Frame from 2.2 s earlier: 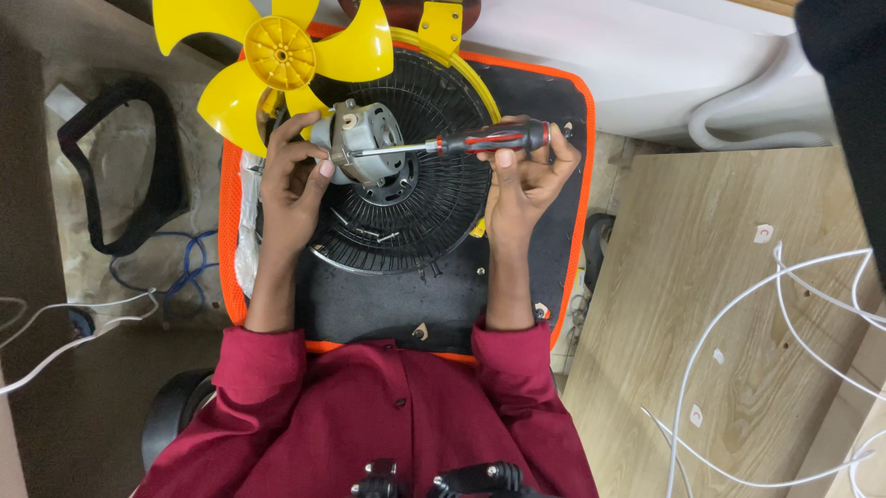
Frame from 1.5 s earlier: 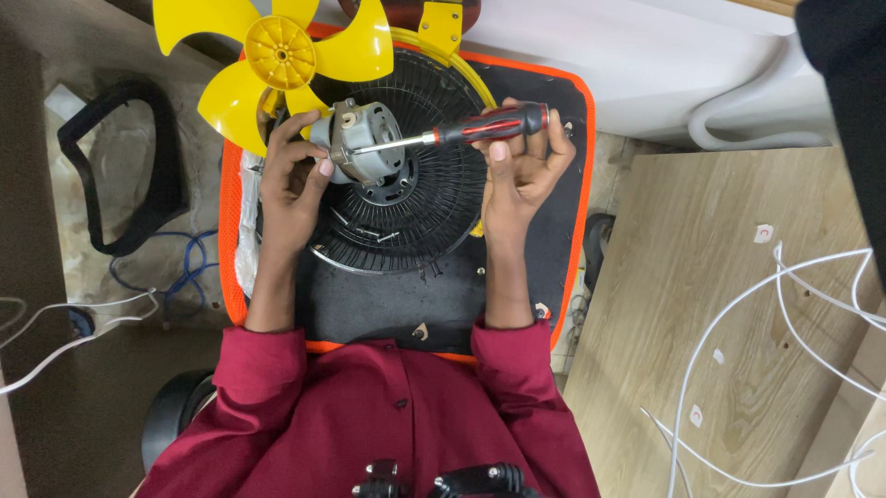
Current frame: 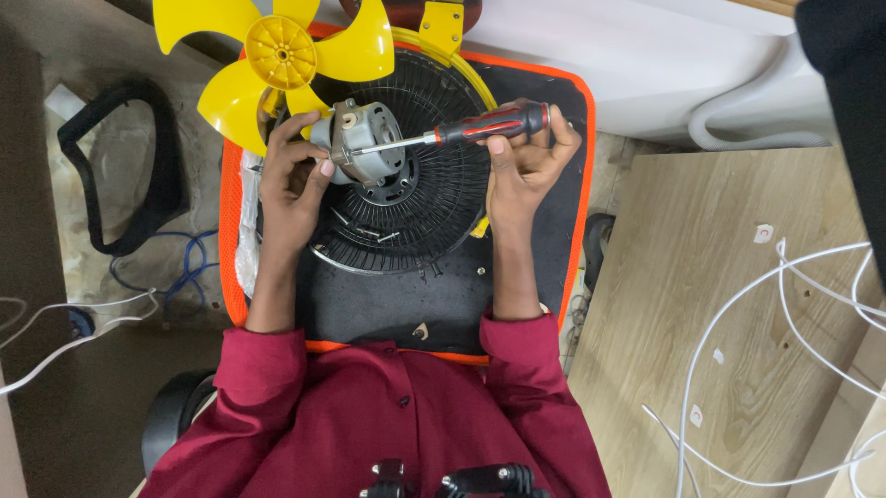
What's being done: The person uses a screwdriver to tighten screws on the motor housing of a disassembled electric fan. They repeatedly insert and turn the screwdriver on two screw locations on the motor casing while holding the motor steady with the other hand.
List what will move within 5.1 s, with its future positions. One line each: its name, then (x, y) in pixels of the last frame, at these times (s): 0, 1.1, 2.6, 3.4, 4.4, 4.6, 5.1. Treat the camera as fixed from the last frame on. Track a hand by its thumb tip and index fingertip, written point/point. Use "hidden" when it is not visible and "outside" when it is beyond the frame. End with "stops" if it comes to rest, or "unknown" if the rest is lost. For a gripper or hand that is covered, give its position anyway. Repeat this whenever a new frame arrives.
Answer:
red and black screwdriver: (460, 131) (460, 130) (463, 139) (472, 142) (463, 135) (461, 142) (509, 150)
right hand: (493, 136)/(551, 110) (494, 146)/(547, 111) (491, 151)/(558, 118) (494, 141)/(563, 121) (478, 136)/(552, 113) (479, 139)/(550, 127) (527, 170)/(602, 168)

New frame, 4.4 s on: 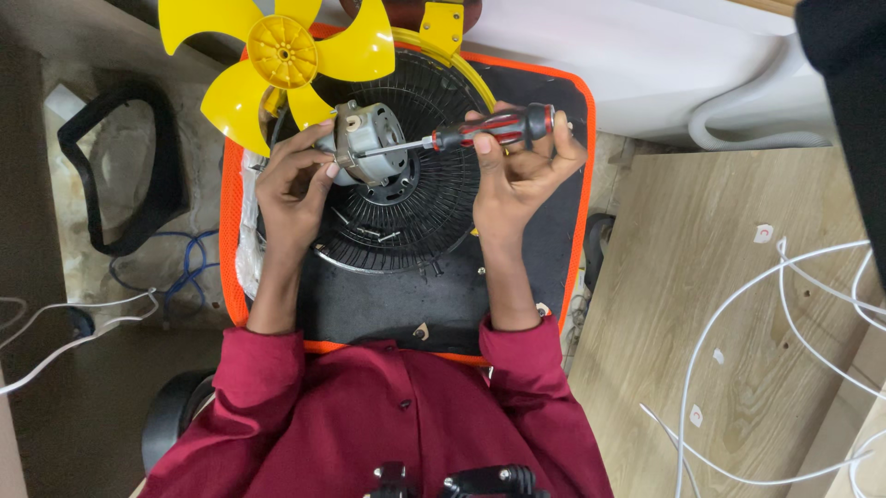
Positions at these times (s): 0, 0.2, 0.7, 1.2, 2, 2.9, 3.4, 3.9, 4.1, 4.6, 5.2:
red and black screwdriver: (464, 136) (461, 142) (510, 151) (444, 138) (449, 157) stops
left hand: (336, 166)/(333, 158) (331, 162)/(328, 157) (331, 164)/(324, 155) (329, 168)/(324, 155) (342, 176)/(336, 164) (348, 180)/(343, 171) (349, 179)/(344, 170) (348, 179)/(333, 157) (351, 189)/(333, 178) (384, 202)/(379, 192) (372, 212)/(376, 196)
right hand: (479, 137)/(553, 114) (479, 140)/(551, 127) (528, 170)/(603, 169) (429, 206)/(424, 196) (386, 243)/(368, 225) (371, 240)/(352, 222) (383, 235)/(364, 213) (394, 217)/(394, 205) (401, 200)/(399, 189) (399, 204)/(397, 192) (386, 209)/(386, 199)

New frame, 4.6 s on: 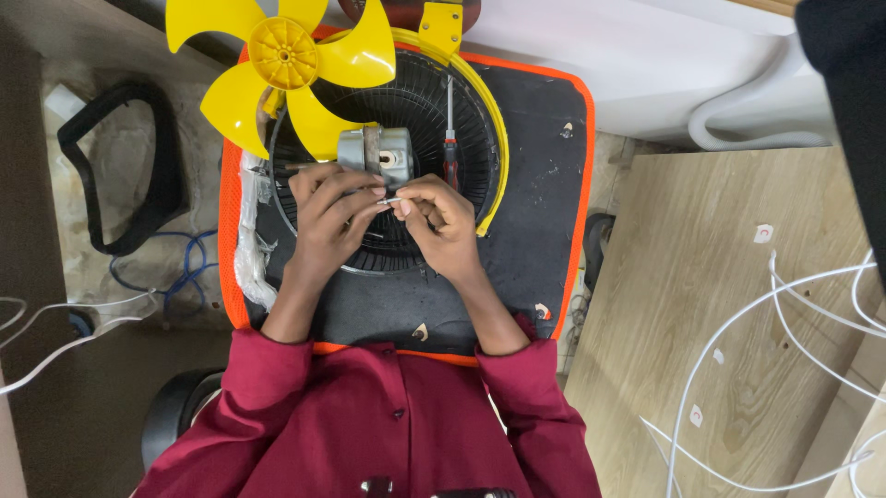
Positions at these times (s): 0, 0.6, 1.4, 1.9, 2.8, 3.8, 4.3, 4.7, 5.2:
left hand: (385, 204)/(380, 194) (373, 214)/(377, 198) (354, 233)/(376, 193) (350, 230)/(375, 199) (346, 236)/(380, 201) (341, 237)/(377, 208) (383, 211)/(379, 204) (383, 212)/(381, 203) (371, 210)/(368, 217)

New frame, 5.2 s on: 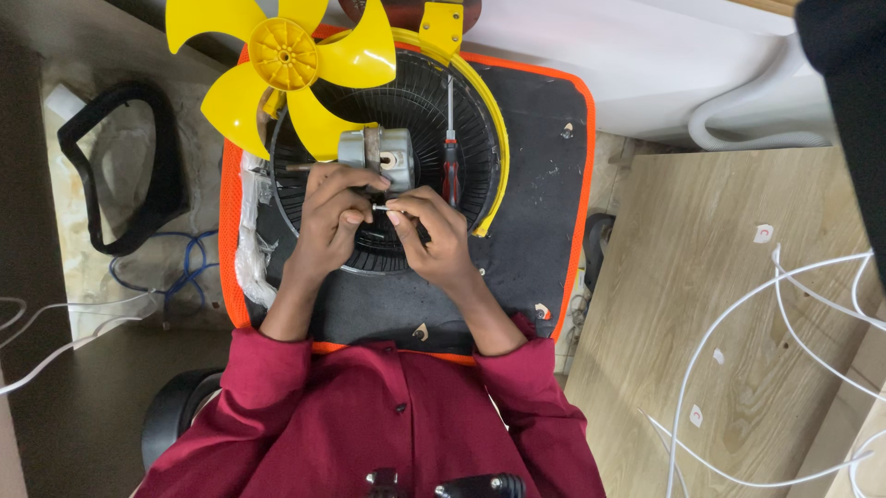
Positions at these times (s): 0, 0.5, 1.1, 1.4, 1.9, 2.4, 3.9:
long silver bolt: (382, 208) (385, 209) (385, 209) (383, 210) (414, 175) (413, 169) (415, 162)
left hand: (372, 209)/(369, 215) (386, 211)/(377, 208) (386, 211)/(384, 201) (375, 208)/(369, 206) (342, 175)/(335, 177) (352, 149)/(346, 140) (293, 106)/(304, 112)
right hand: (389, 213)/(390, 203) (388, 213)/(391, 203) (390, 214)/(391, 204) (388, 213)/(389, 205) (420, 181)/(424, 171) (418, 176)/(417, 166) (421, 169)/(422, 162)

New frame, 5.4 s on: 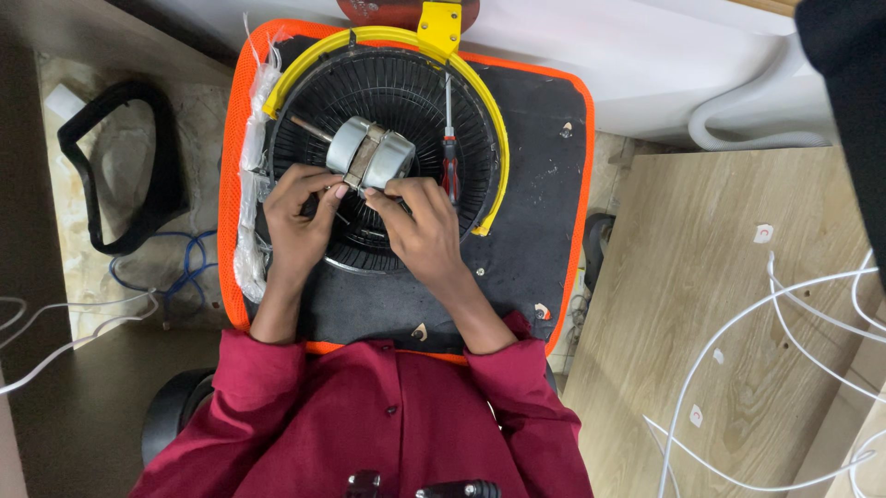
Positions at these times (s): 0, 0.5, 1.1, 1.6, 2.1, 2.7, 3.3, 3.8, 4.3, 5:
silver fan motor: (371, 156) (370, 155) (371, 155) (370, 149) (364, 134) stops
left hand: (343, 185)/(339, 177) (340, 184)/(336, 177) (340, 184)/(337, 175) (344, 183)/(345, 173) (361, 191)/(346, 157) (315, 174)/(322, 164) (348, 182)/(336, 167) (353, 181)/(345, 173) (354, 178)/(346, 172) (345, 173)/(337, 158)
right hand: (372, 203)/(370, 194) (364, 202)/(367, 191) (356, 204)/(370, 187) (372, 187)/(384, 172) (376, 183)/(382, 151) (367, 185)/(368, 155) (373, 181)/(370, 154) (379, 183)/(367, 158) (379, 182)/(364, 156) (376, 190)/(358, 155)

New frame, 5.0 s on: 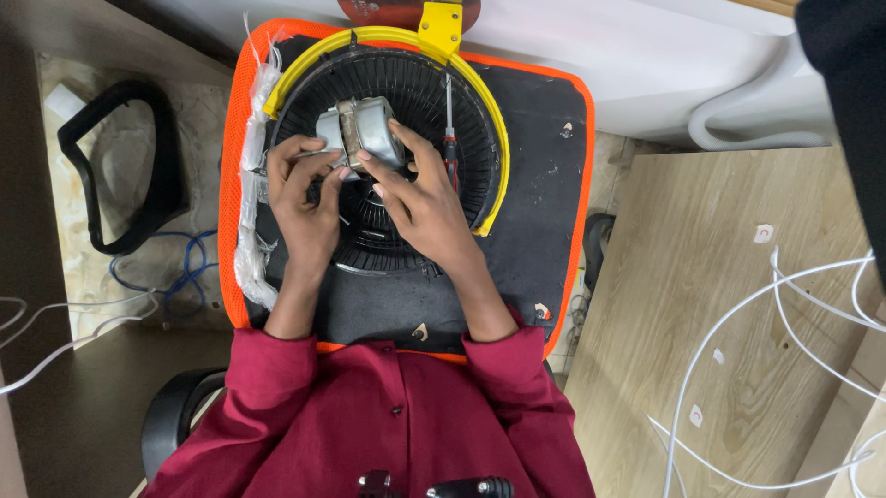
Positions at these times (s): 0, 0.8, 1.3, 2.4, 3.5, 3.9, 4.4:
red and black screwdriver: (450, 149) (450, 149) (450, 149) (450, 149) (459, 160) (482, 133) (489, 146)
left hand: (345, 172)/(337, 158) (335, 162)/(328, 154) stops
right hand: (377, 189)/(359, 155) (375, 191)/(364, 147) (375, 190)/(360, 150) (376, 190)/(367, 144) (463, 195)/(470, 148) (489, 143)/(556, 111) (532, 150)/(582, 125)

